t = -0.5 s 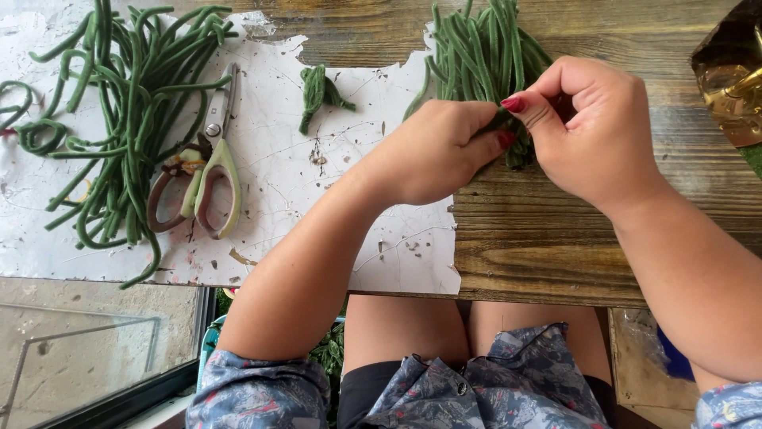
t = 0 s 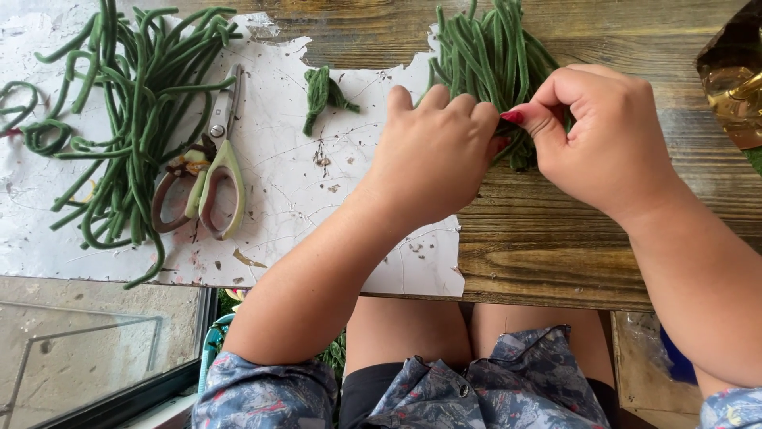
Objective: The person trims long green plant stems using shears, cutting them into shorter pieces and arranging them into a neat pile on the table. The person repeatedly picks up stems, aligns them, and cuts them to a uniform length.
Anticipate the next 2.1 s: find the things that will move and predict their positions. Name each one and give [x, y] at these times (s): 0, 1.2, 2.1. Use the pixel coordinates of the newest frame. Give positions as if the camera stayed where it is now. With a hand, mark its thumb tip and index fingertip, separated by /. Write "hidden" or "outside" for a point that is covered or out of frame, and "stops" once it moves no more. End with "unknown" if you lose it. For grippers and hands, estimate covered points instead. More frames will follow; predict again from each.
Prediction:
small folded bunch of green stems: [508, 132] [517, 115] [544, 121]
left hand: [489, 134]/[472, 140] [533, 138]/[528, 166] [527, 161]/[504, 202]
right hand: [509, 104]/[541, 126] [525, 85]/[539, 91] [518, 115]/[552, 162]

